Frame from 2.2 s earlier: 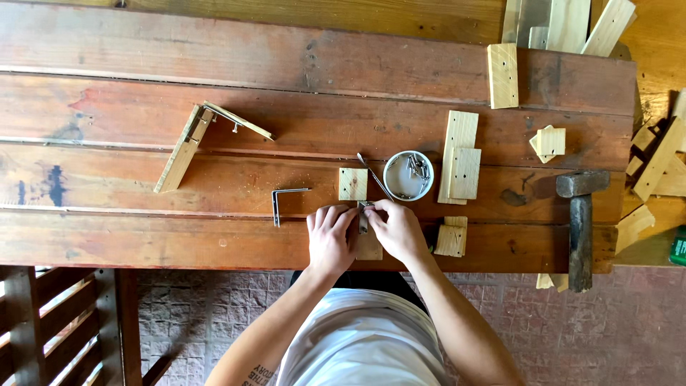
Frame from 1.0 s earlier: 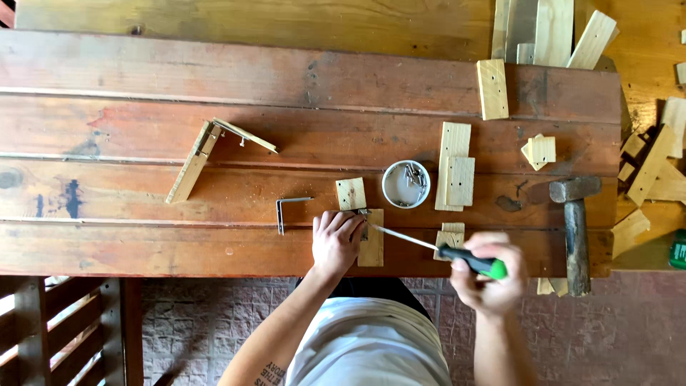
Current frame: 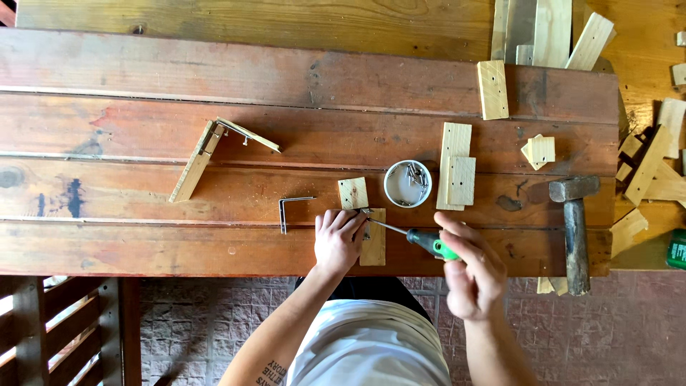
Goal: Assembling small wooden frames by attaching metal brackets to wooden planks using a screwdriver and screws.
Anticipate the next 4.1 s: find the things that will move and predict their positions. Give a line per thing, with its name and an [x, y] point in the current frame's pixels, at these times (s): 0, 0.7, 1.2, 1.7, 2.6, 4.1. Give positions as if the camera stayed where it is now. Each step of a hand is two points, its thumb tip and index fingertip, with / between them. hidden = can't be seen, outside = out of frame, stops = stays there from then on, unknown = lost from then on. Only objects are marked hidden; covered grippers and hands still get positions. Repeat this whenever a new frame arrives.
green and black screwdriver: [413, 235] [412, 236] [412, 235] [410, 236] [405, 231] [398, 212]
right hand: [441, 256]/[432, 234] [428, 248]/[439, 231] [446, 250]/[446, 237] [446, 256]/[445, 242] [404, 233]/[417, 218] [401, 238]/[412, 225]

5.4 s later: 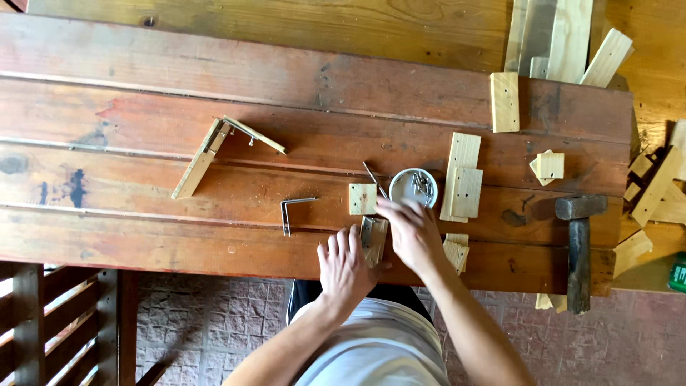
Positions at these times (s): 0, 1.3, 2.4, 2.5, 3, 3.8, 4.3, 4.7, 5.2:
wooden plank with metal bracket: [373, 240] [349, 208] [359, 191] [364, 192] [374, 226] [380, 210] [380, 206] stops
small square wooden piece: [362, 198] [387, 223] [362, 243] [362, 243] [361, 243] [369, 225] stops
left hand: [396, 269]/[357, 229] [331, 216]/[358, 207] [349, 228]/[345, 200] [351, 230]/[348, 202] [367, 271]/[359, 251] [368, 238]/[370, 233] [364, 241]/[372, 233] [363, 244]/[377, 235] [361, 247]/[379, 238]
right hand: [390, 222]/[378, 215] [388, 240]/[388, 227] [372, 208]/[376, 195] [370, 207]/[379, 196] [383, 228]/[381, 218] [383, 210]/[385, 202] stops

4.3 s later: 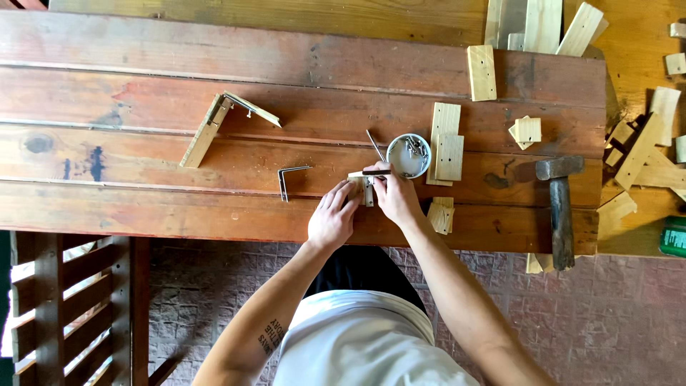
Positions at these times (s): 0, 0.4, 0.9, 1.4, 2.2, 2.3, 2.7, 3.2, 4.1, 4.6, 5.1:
green and black screwdriver: [377, 148] [377, 148] [377, 148] [377, 148] [377, 148] [377, 148] [377, 148] [377, 148] [377, 148] [396, 188] [429, 200]
left hand: [356, 206]/[363, 198] [355, 208]/[367, 199] [354, 211]/[370, 202] [356, 212]/[369, 202] [354, 213]/[370, 201] [355, 214]/[370, 202] [355, 212]/[370, 201] [359, 213]/[371, 201] [373, 204]/[371, 201] stops
right hand: [373, 177]/[373, 168] [374, 177]/[374, 169] [375, 178]/[375, 169] [405, 177]/[403, 170] [390, 162]/[387, 154] [391, 162]/[391, 158] [388, 160]/[390, 154] [396, 191]/[395, 190] [376, 209]/[377, 207] [409, 229]/[419, 214] [451, 235]/[474, 214]

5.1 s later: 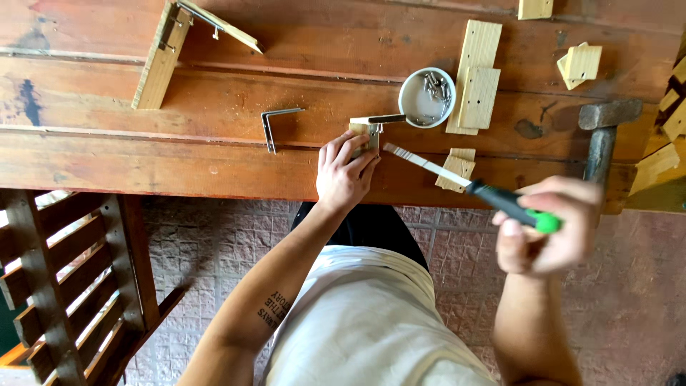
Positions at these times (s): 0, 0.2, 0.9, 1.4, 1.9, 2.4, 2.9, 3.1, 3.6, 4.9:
green and black screwdriver: [474, 188] [446, 193] [439, 191] [425, 202] [415, 207] [419, 205] [420, 198] [420, 194] [425, 194] [418, 188]
right hand: [487, 221]/[519, 192] [454, 217]/[464, 193] [451, 214]/[457, 185] [438, 224]/[437, 198] [434, 228]/[415, 224] [436, 226]/[418, 228] [436, 220]/[416, 221] [436, 217]/[420, 217] [435, 215]/[418, 212] [451, 206]/[455, 189]

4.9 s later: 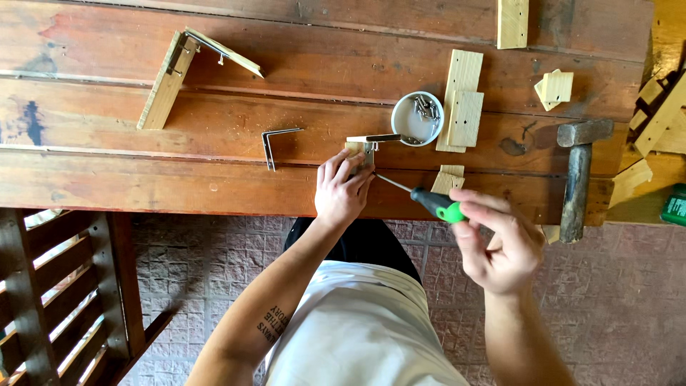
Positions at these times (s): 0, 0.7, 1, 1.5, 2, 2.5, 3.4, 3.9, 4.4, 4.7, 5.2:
green and black screwdriver: [419, 195] [422, 190] [430, 194] [434, 183] [430, 179] [429, 173] [425, 175] [474, 167] [435, 140] [397, 137] [379, 117]
left hand: [375, 171]/[376, 167] [376, 172]/[377, 165] [375, 172]/[378, 164] [376, 171]/[377, 163] [376, 171]/[376, 164] [376, 171]/[376, 164] [377, 171]/[377, 163] [382, 171]/[372, 165] [378, 170]/[378, 168] [375, 170]/[376, 165] [375, 174]/[380, 153]
right hand: [447, 215]/[450, 199] [438, 214]/[439, 200] [427, 219]/[442, 207] [429, 211]/[445, 190] [434, 212]/[447, 193] [443, 207]/[445, 190] [428, 200]/[447, 180] [484, 197]/[511, 181] [418, 190]/[436, 183] [398, 188]/[404, 178] [411, 146]/[405, 148]

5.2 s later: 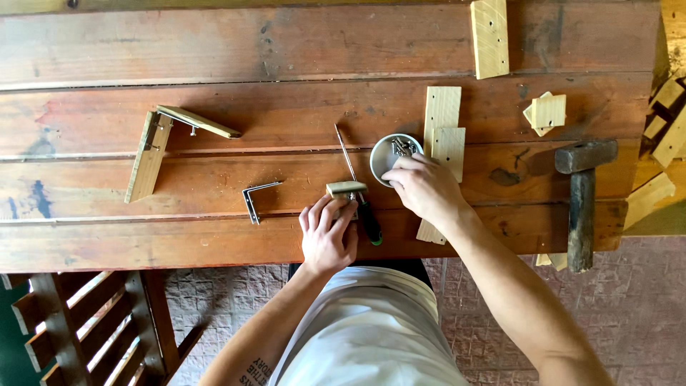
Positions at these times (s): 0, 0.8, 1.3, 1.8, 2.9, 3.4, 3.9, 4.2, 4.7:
green and black screwdriver: [357, 187] [357, 187] [357, 187] [357, 187] [407, 266] [384, 252] [385, 247] [368, 251] [362, 245]
left hand: [356, 220]/[358, 200] [356, 218]/[356, 211] [348, 226]/[357, 209] [349, 210]/[349, 201] [358, 205]/[354, 197] stops
right hand: [397, 183]/[391, 184] [368, 199]/[371, 198] [363, 196]/[368, 199] [359, 202]/[362, 199] [426, 289]/[457, 256] [391, 267]/[407, 248] [394, 258]/[412, 239] [405, 289]/[405, 250] [399, 270]/[394, 248]

